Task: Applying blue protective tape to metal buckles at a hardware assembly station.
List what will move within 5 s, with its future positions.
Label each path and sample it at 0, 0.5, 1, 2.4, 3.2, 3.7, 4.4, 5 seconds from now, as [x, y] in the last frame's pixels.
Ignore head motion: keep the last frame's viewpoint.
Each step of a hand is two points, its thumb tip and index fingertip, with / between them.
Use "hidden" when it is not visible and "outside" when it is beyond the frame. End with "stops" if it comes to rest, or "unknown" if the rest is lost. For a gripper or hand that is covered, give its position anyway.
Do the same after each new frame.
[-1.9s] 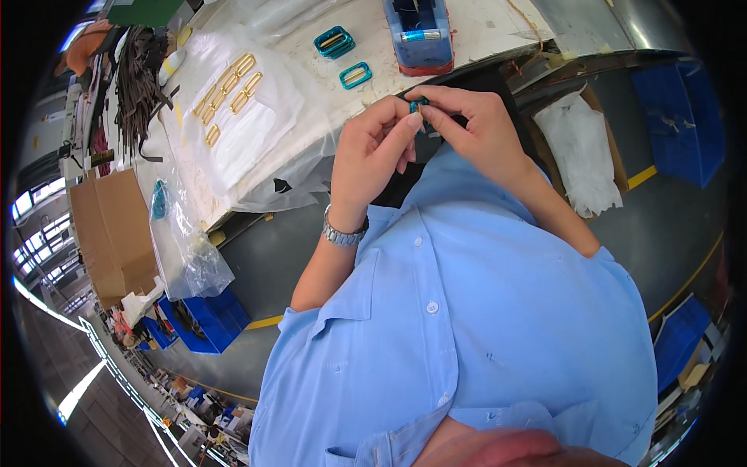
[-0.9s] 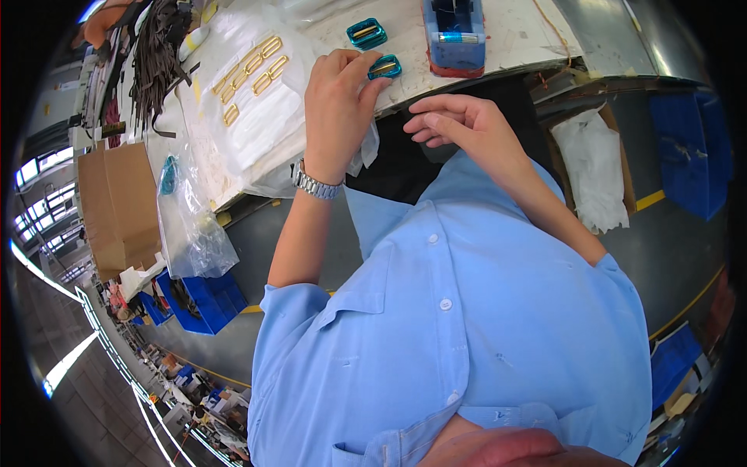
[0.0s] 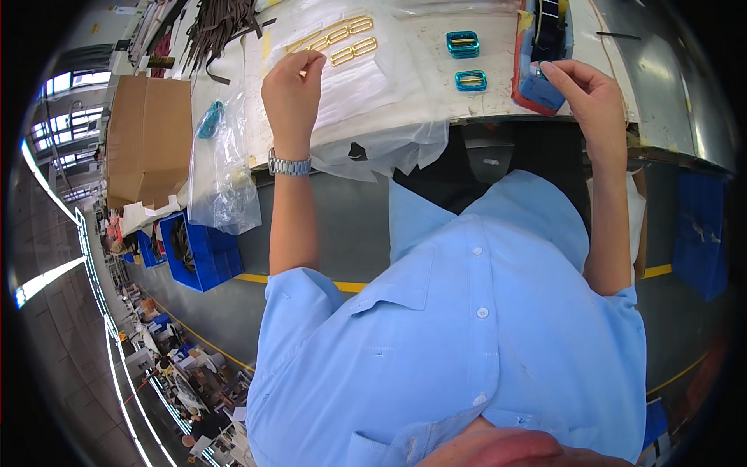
gold metal buckle: [342, 56] [344, 54] [332, 50] [524, 116] [522, 118] [521, 108] [521, 103] [530, 98]
blue tape strip: [538, 68] [534, 63] [538, 77] [536, 100] [534, 92] [535, 85] stops
left hand: [320, 56]/[320, 53] [341, 58]/[338, 53] [330, 53]/[325, 52] [525, 124]/[522, 130] [517, 111]/[522, 118] [514, 101]/[524, 114] [516, 100]/[519, 109] [519, 110]/[527, 127]
right hand: [546, 66]/[544, 72] [539, 64]/[539, 66] [546, 79]/[537, 84] [524, 140]/[511, 130] [530, 149]/[513, 137] [525, 126]/[535, 93] [523, 120]/[521, 96] [532, 110]/[527, 90]

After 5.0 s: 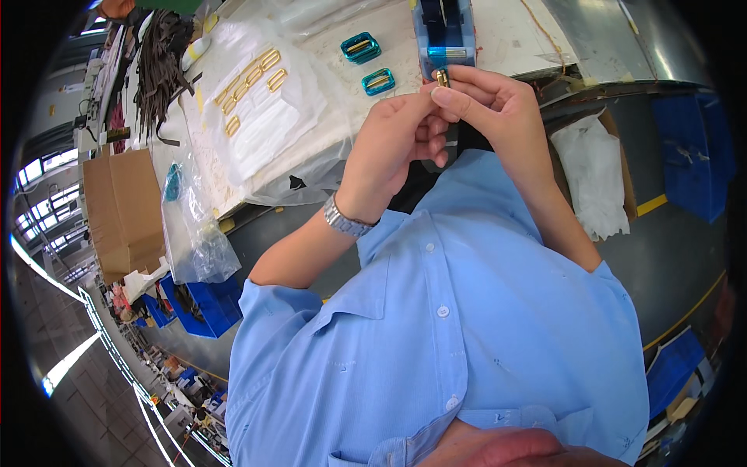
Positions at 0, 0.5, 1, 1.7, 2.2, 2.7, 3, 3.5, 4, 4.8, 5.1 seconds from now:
gold metal buckle: [442, 79] [442, 77] [444, 92] [437, 83] [442, 125] [419, 151] [418, 148] [378, 90] [376, 79] stops
gold metal buckle: [232, 126] [232, 126] [232, 126] [232, 126] [232, 126] [232, 126] [232, 126] [232, 126] [232, 126] [235, 118] [244, 108]
blue tape strip: [439, 61] [438, 64] [442, 71] [437, 52] [437, 52] [437, 52] [437, 52] [437, 52] [437, 52] [443, 39] [433, 41]
left hand: [434, 96]/[447, 111] [441, 101]/[438, 95] [442, 98]/[437, 103] [431, 64]/[423, 79] [433, 108]/[438, 126] [405, 132]/[409, 150] [410, 142]/[411, 136] [389, 107]/[378, 79] [378, 89]/[369, 67] [234, 121]/[233, 120] [226, 125]/[225, 121]
right hand: [439, 93]/[435, 73] [446, 91]/[435, 84] [454, 102]/[442, 100] [435, 104]/[430, 78] [434, 150]/[434, 96] [433, 132]/[423, 134] [429, 139]/[429, 143] [418, 117]/[415, 115] [482, 80]/[468, 73] [450, 38]/[451, 39] [448, 43]/[442, 45]

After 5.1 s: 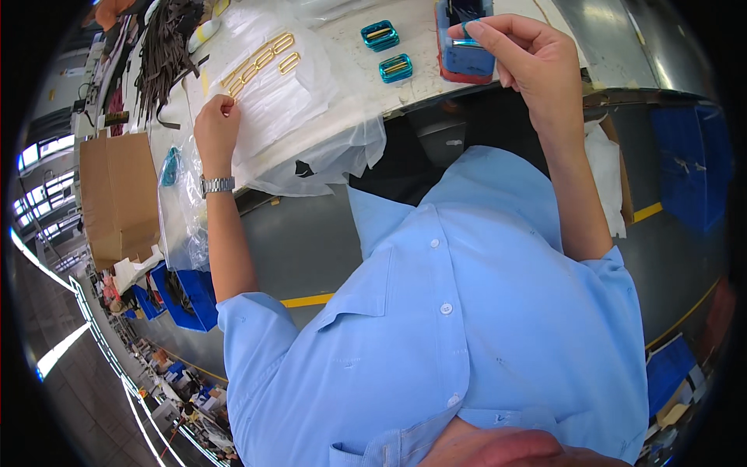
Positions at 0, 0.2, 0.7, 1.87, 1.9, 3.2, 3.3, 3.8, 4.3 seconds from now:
gold metal buckle: [256, 86] [268, 75] [452, 122] [456, 115] [457, 115] [463, 115] [463, 116] [458, 110] [460, 94]
blue tape strip: [461, 32] [468, 86] [465, 85] [465, 78] [464, 77] [463, 75] [462, 75] [459, 71] [459, 63]
left hand: [233, 105]/[231, 101] [258, 80]/[263, 74] [442, 115]/[446, 115] [452, 99]/[449, 107] [452, 99]/[448, 107] [450, 104]/[458, 102] [455, 111]/[466, 108] [447, 103]/[459, 110] [450, 93]/[460, 101]
right hand: [476, 34]/[467, 36] [475, 108]/[465, 117] [470, 138]/[457, 135] [471, 126]/[455, 125] [471, 126]/[455, 124] [466, 134]/[454, 121] [466, 135]/[453, 124] [465, 136]/[453, 131] [461, 108]/[463, 74]

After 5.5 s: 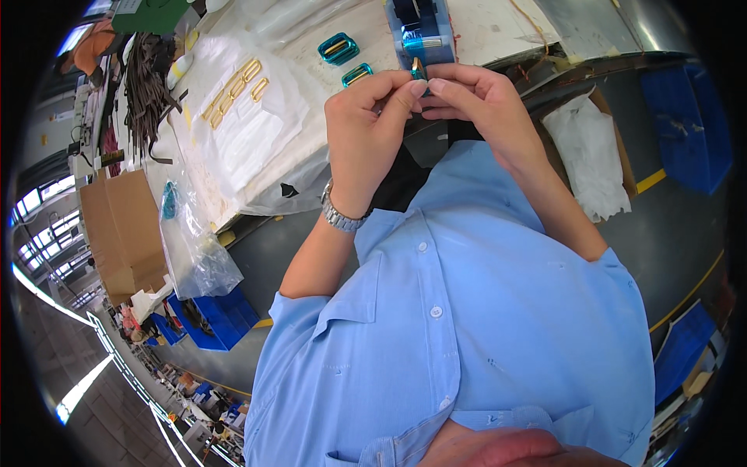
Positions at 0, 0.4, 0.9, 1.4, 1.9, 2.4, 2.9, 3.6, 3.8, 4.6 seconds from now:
gold metal buckle: [418, 74] [417, 72] [419, 77] [418, 88] [421, 101] [420, 84] [420, 74] [433, 110] [423, 116] [387, 110]
left hand: [418, 86]/[416, 85] [415, 76]/[416, 87] [416, 80]/[416, 97] [414, 88]/[416, 107] [410, 86]/[401, 108] [414, 68]/[398, 90] [405, 86]/[403, 87] [432, 117]/[433, 112] [417, 120]/[427, 118] [389, 125]/[379, 97]
right hand: [433, 82]/[416, 76] [424, 89]/[411, 74] [421, 98]/[409, 85] [421, 107]/[409, 97] [422, 118]/[415, 97] [416, 100]/[410, 68] [414, 88]/[414, 67] [437, 107]/[432, 111] [437, 118]/[431, 109] [424, 113]/[408, 106]

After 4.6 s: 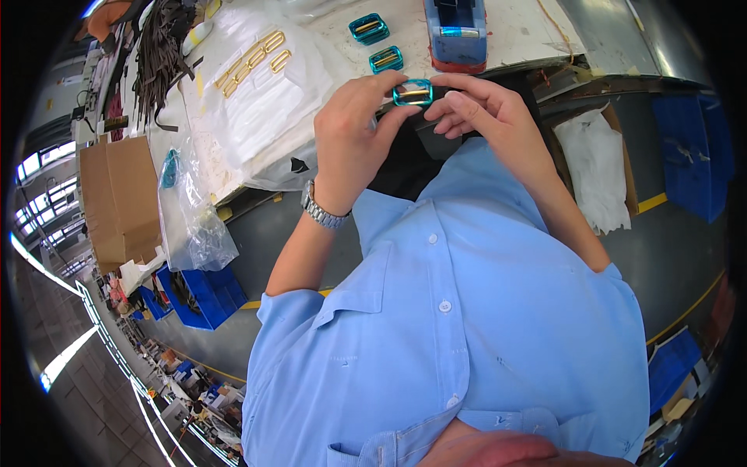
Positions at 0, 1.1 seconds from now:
gold metal buckle: [412, 93] [384, 58]
left hand: [411, 109]/[405, 79] [285, 61]/[281, 60]
right hand: [450, 101]/[433, 93] [467, 24]/[467, 27]

